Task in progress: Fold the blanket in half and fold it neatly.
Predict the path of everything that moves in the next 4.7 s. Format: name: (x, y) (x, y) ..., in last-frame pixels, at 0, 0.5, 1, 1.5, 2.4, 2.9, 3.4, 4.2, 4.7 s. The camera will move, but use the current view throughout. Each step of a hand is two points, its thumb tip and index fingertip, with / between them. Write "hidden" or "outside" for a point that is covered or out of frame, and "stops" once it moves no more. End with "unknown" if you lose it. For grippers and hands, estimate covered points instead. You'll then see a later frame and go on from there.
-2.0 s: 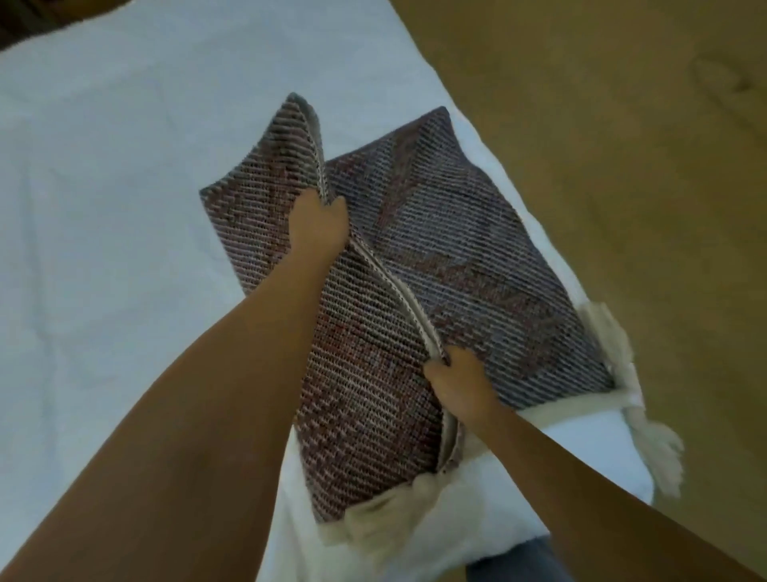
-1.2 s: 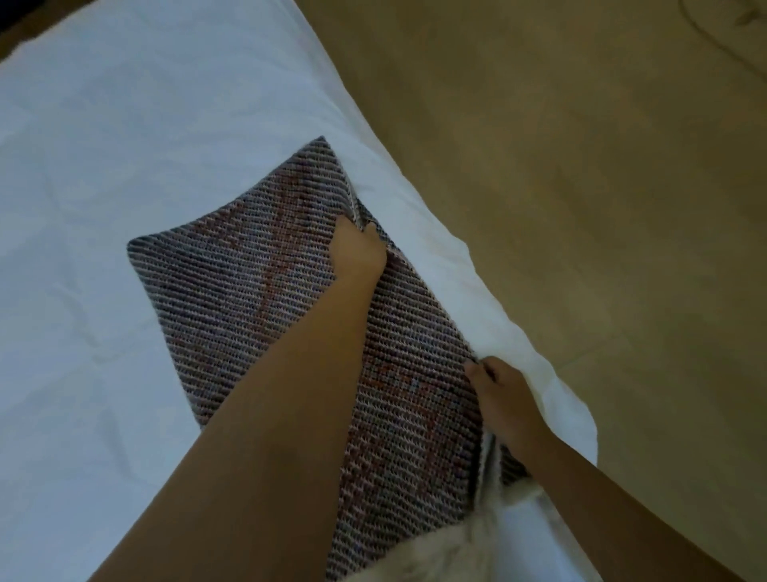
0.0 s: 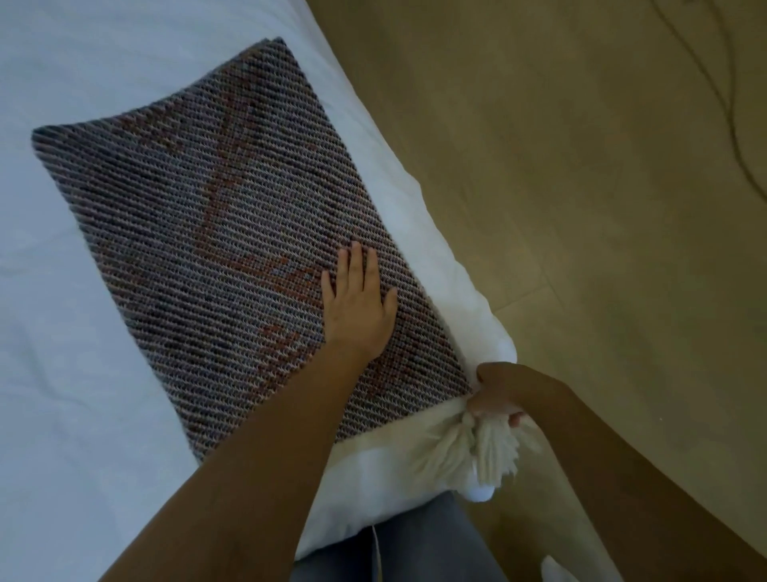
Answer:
dark striped knit blanket, reverse side out: (258, 252) (249, 258) (255, 266) (246, 258) (242, 242) (251, 293) (297, 350) (306, 359) (287, 377)
left hand: (389, 284)/(364, 242) (386, 309)/(365, 265) (303, 294)/(277, 257) (108, 172)/(71, 130) (126, 151)/(96, 158) (94, 232)/(78, 211) (240, 465)/(229, 417) (244, 465)/(231, 472) (190, 401)/(188, 403)
right hand: (462, 410)/(474, 390) (475, 375)/(472, 375) (379, 274)/(385, 261) (235, 118)/(226, 108) (234, 92)/(241, 89) (274, 139)/(273, 121) (416, 362)/(408, 338) (413, 416)/(405, 402) (275, 388)/(278, 382)

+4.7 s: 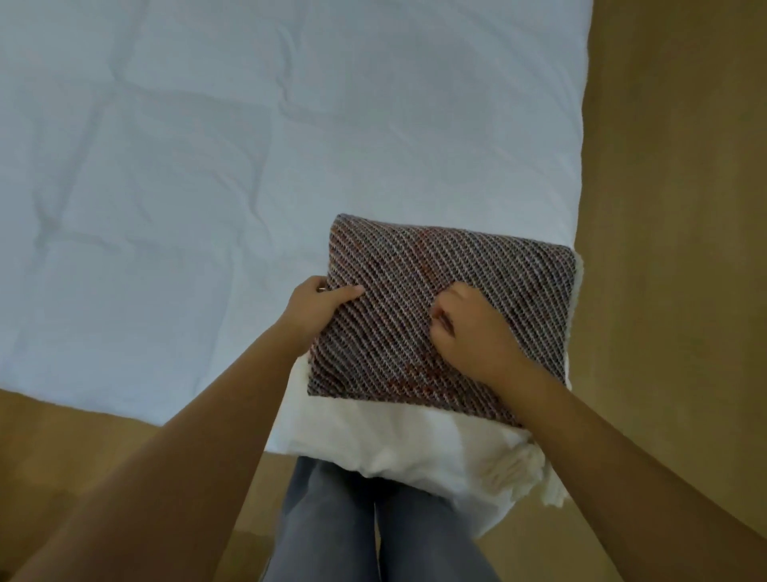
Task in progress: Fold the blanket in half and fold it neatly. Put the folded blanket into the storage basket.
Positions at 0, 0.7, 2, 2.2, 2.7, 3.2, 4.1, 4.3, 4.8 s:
dark striped knit blanket, reverse side out: (437, 318) (434, 313) (445, 308) (447, 304) (447, 307) (441, 312) outside outside hidden
left hand: (363, 284)/(342, 285) (360, 336)/(344, 313) (397, 282)/(384, 243) (403, 323)/(388, 288) (393, 338)/(375, 299) (379, 280)/(359, 282) outside outside unknown
right hand: (433, 318)/(434, 316) (368, 244)/(359, 204) (507, 265)/(535, 236) (411, 318)/(429, 287) (527, 349)/(538, 329) (525, 321)/(533, 322) outside unknown

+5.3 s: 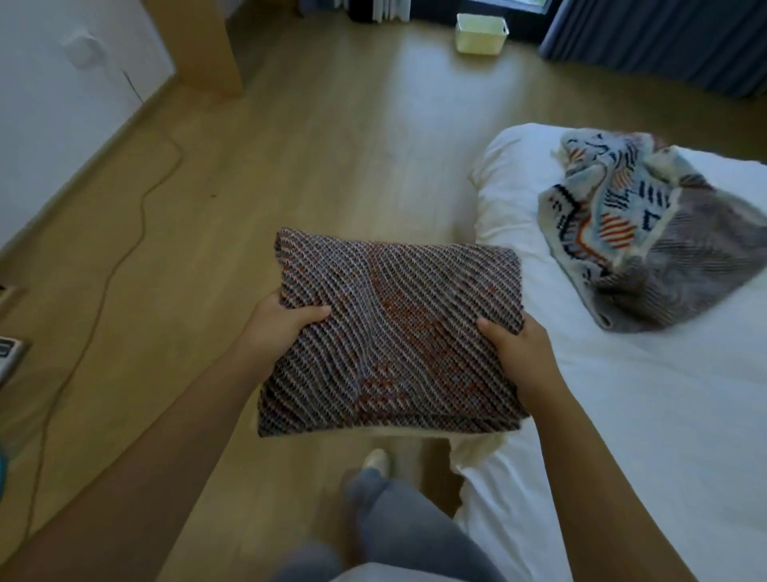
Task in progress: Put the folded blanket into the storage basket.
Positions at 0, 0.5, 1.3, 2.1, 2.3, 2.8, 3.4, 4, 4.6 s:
dark striped knit blanket, reverse side out: (395, 336) (419, 121) outside outside outside outside outside (486, 6) (484, 16)
left hand: (333, 305)/(322, 285) (377, 93)/(369, 89) outside outside outside outside outside (473, 8)/(469, 7) (477, 29)/(471, 13)
right hand: (479, 315)/(487, 301) (481, 113)/(488, 113) outside outside outside outside outside (500, 15)/(500, 17) (491, 28)/(495, 13)

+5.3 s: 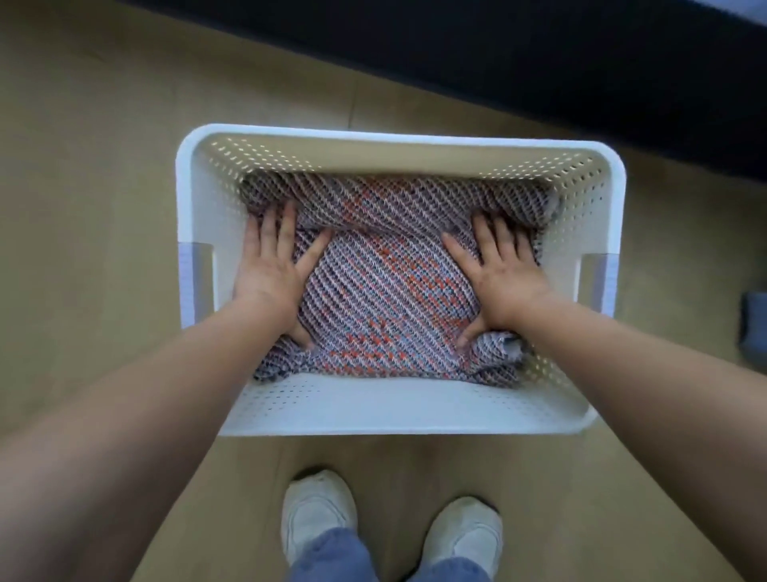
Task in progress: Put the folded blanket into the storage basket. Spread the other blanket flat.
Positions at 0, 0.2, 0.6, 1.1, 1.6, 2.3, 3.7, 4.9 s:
dark striped knit blanket, reverse side out: (389, 278) (395, 279) (392, 276) (507, 328) (507, 328) hidden hidden hidden
left hand: (332, 343)/(314, 211) (367, 357)/(348, 215) (382, 347)/(365, 219) outside/(563, 328) unknown
right hand: (448, 348)/(447, 221) (423, 353)/(428, 221) (398, 355)/(402, 236) outside/(722, 403) unknown

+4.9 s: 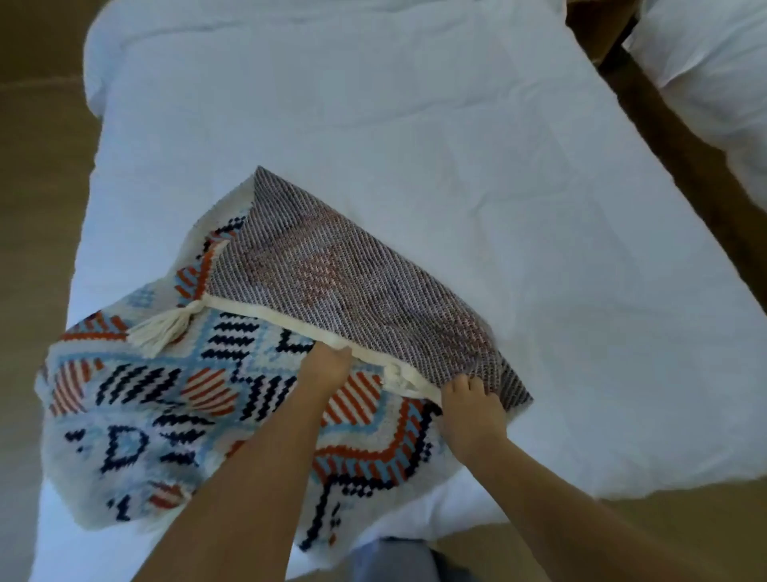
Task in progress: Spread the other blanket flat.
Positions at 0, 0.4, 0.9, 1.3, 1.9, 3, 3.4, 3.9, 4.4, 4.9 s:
blue and orange geometric patterned blanket with tassels: (264, 366) (266, 345) (377, 280) (461, 261) (453, 280) (457, 319) (415, 327) (439, 301) (393, 317) (395, 320)
left hand: (346, 344)/(338, 358) (346, 285)/(332, 296) (507, 136)/(491, 128) unknown
right hand: (443, 412)/(449, 381) (478, 344)/(476, 340) (625, 238)/(669, 250) (684, 290)/(689, 296) (654, 273)/(655, 256) (518, 175)/(510, 151) (467, 184)/(443, 154) (462, 137)/(453, 120) (501, 149)/(494, 126) (520, 198)/(522, 176)

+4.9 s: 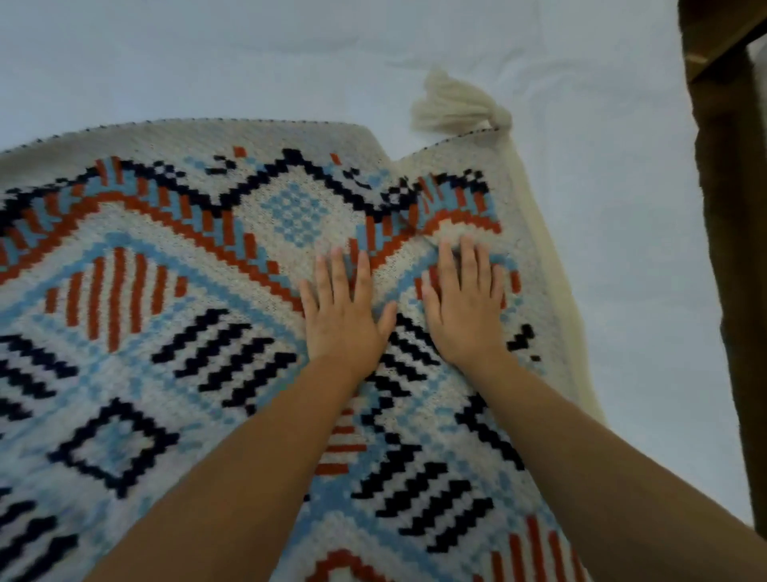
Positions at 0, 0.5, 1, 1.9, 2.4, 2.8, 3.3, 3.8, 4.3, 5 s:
blue and orange geometric patterned blanket with tassels: (156, 414) (185, 400) (191, 404) (172, 420) (172, 420) (148, 414) (153, 414) (129, 439) (163, 382) (218, 401)
left hand: (395, 296)/(357, 247) (455, 540)/(435, 469) outside outside outside outside outside outside outside outside
right hand: (426, 281)/(448, 239) (463, 529)/(500, 470) outside outside outside outside outside outside outside outside

